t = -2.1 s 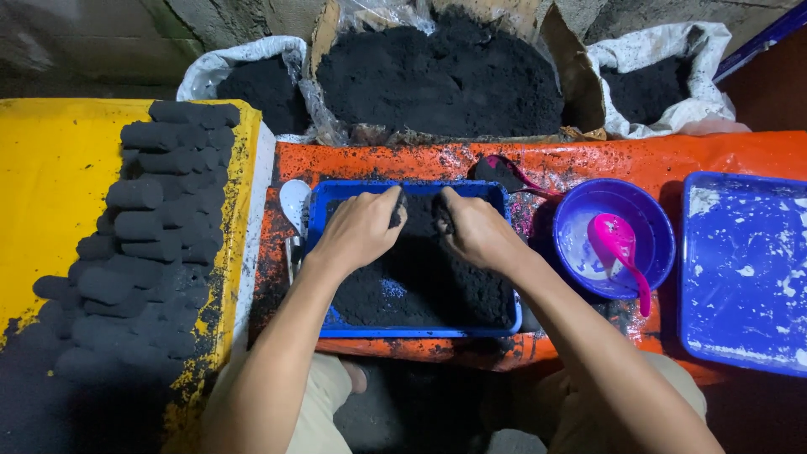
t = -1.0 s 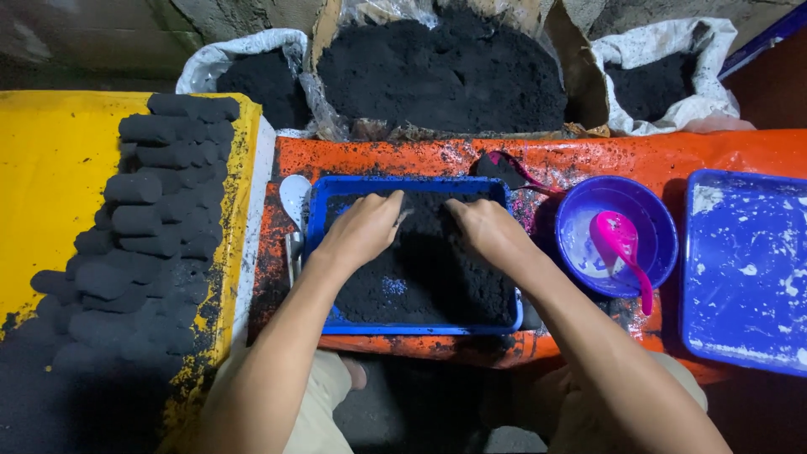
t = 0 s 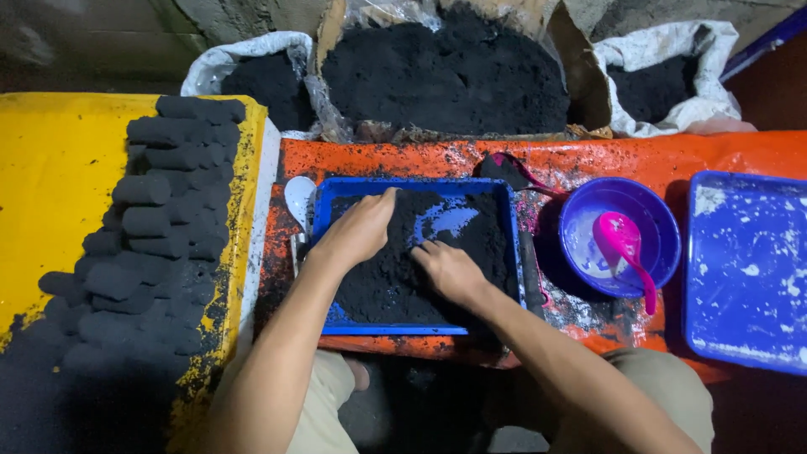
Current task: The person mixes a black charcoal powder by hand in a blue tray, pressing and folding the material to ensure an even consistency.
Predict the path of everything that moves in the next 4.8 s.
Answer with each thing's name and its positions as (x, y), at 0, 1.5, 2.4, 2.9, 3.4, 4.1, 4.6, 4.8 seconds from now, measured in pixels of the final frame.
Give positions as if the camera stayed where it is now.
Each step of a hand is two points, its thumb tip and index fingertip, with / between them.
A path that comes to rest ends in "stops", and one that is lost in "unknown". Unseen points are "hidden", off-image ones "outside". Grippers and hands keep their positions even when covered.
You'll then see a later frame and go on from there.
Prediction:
black charcoal powder mixture: (411, 265) (428, 260) (412, 264) (422, 263) (423, 260) (425, 253) stops
left hand: (374, 217)/(392, 191) (432, 251)/(434, 229) (372, 238)/(371, 213) (403, 314)/(399, 227) (421, 292)/(407, 216) (436, 274)/(424, 208) (421, 268)/(418, 240) (415, 267)/(420, 239)
right hand: (424, 266)/(416, 256) (480, 234)/(470, 207) (411, 299)/(406, 266) (467, 283)/(474, 240) (430, 307)/(458, 228) (417, 280)/(427, 215) (429, 279)/(427, 248) (448, 268)/(437, 239)

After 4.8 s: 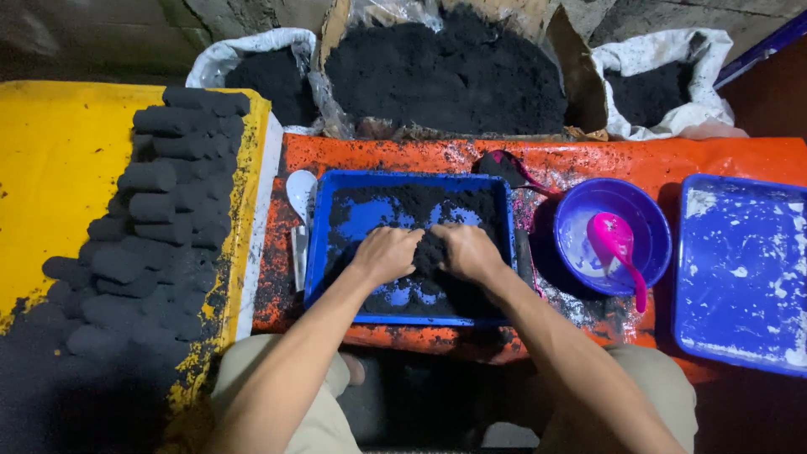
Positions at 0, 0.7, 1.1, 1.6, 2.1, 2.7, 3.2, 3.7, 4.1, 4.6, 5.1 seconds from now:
left hand: (412, 264)/(418, 237) (417, 247)/(416, 213) (411, 234)/(411, 217) (411, 225)/(417, 191) (403, 212)/(409, 184) (408, 214)/(407, 182) (410, 201)/(406, 194) (402, 198)/(393, 191) (411, 283)/(397, 236) (412, 252)/(401, 245) (391, 217)/(388, 198)
right hand: (444, 266)/(434, 238) (460, 249)/(454, 213) (458, 245)/(446, 214) (458, 233)/(460, 214) (452, 224)/(453, 193) (457, 232)/(454, 198) (458, 220)/(463, 184) (457, 197)/(471, 224) (421, 286)/(425, 227) (446, 253)/(450, 234) (463, 210)/(467, 215)

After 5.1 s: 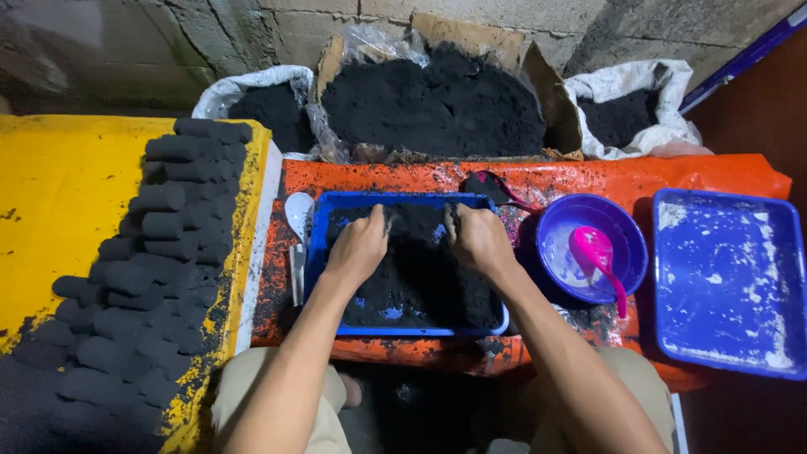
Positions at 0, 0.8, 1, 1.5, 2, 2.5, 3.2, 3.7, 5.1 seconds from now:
left hand: (381, 229)/(379, 212) (399, 218)/(382, 243) (386, 230)/(391, 214) (409, 248)/(403, 218) (417, 242)/(404, 214) (412, 240)/(412, 224) (411, 242)/(412, 227) (386, 234)/(384, 211) (456, 320)/(449, 255)
right hand: (448, 221)/(452, 226) (436, 232)/(441, 226) (442, 246)/(430, 222) (436, 248)/(432, 223) (420, 245)/(445, 210) (418, 259)/(418, 228) (442, 253)/(436, 221) (424, 297)/(414, 277) (448, 229)/(454, 221)

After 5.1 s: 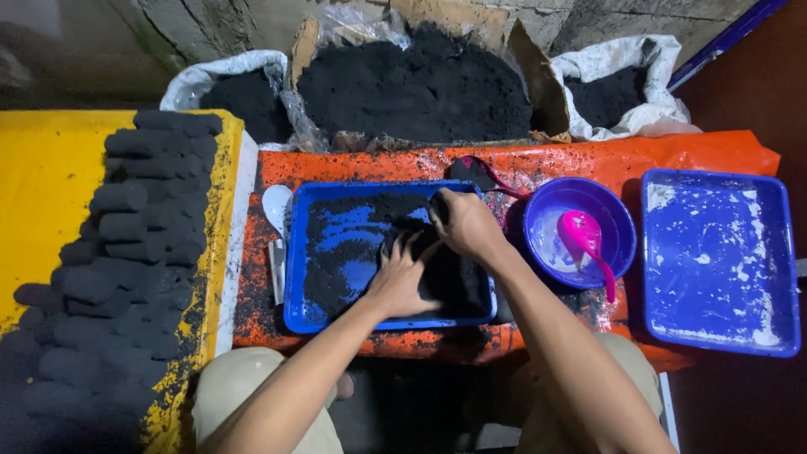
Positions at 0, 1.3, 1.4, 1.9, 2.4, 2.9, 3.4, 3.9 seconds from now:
black charcoal powder mixture: (410, 255) (400, 257) (399, 257) (399, 257) (393, 257) (396, 259) stops
left hand: (445, 312)/(437, 245) (368, 233)/(373, 199) (370, 229)/(374, 201) (364, 233)/(369, 204) (365, 211)/(367, 186) (396, 276)/(372, 221) (390, 259)/(369, 225) (390, 312)/(375, 236)
right hand: (435, 218)/(441, 209) (440, 229)/(429, 197) (443, 231)/(433, 195) (441, 228)/(438, 196) (379, 289)/(401, 213) (417, 240)/(422, 237) (430, 251)/(450, 227) (423, 300)/(443, 232)

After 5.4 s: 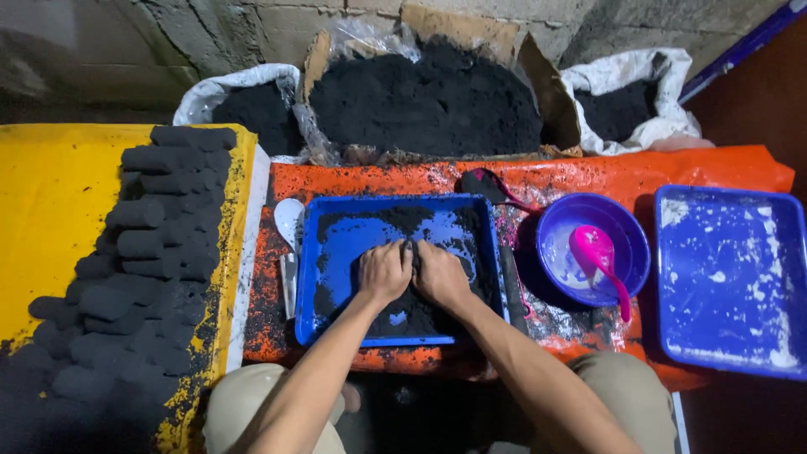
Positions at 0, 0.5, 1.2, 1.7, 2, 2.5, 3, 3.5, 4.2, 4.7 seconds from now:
black charcoal powder mixture: (411, 269) (416, 271) (408, 275) (415, 272) (414, 272) (409, 275) (405, 279) (432, 274) (419, 277) (411, 275)
left hand: (410, 243)/(405, 251) (408, 235)/(410, 241) (401, 220)/(399, 220) (397, 232)/(398, 216) (396, 233)/(390, 215) (380, 263)/(378, 243) (406, 335)/(385, 252) (434, 319)/(441, 267) (411, 272)/(403, 237) (393, 249)/(385, 226)
right hand: (414, 270)/(419, 257) (423, 261)/(426, 243) (433, 241)/(444, 238) (456, 267)/(442, 241) (446, 262)/(439, 235) (430, 285)/(428, 238) (413, 303)/(401, 268) (437, 243)/(441, 232) (434, 255)/(432, 244) (443, 215)/(437, 220)

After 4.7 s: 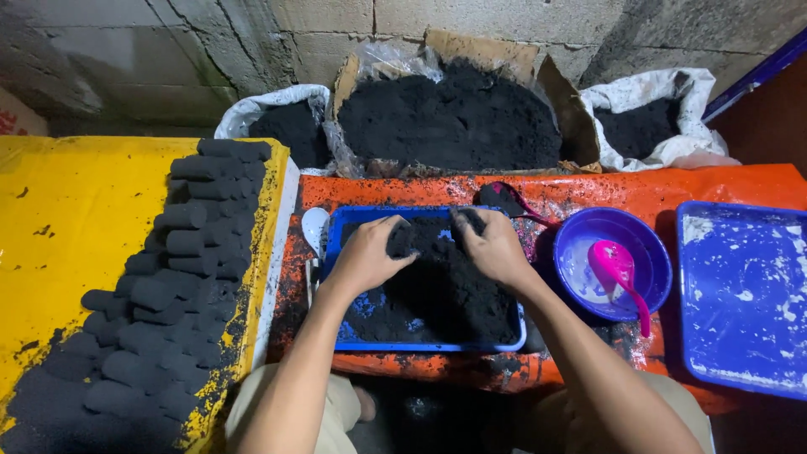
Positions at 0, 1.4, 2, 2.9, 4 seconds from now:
left hand: (412, 254)/(405, 233) (419, 244)/(422, 226) (406, 246)/(411, 225) (425, 242)/(426, 236) (401, 239)/(396, 226)
right hand: (460, 224)/(455, 229) (455, 248)/(459, 242) (469, 251)/(471, 240) (458, 250)/(464, 241) (410, 302)/(408, 288)

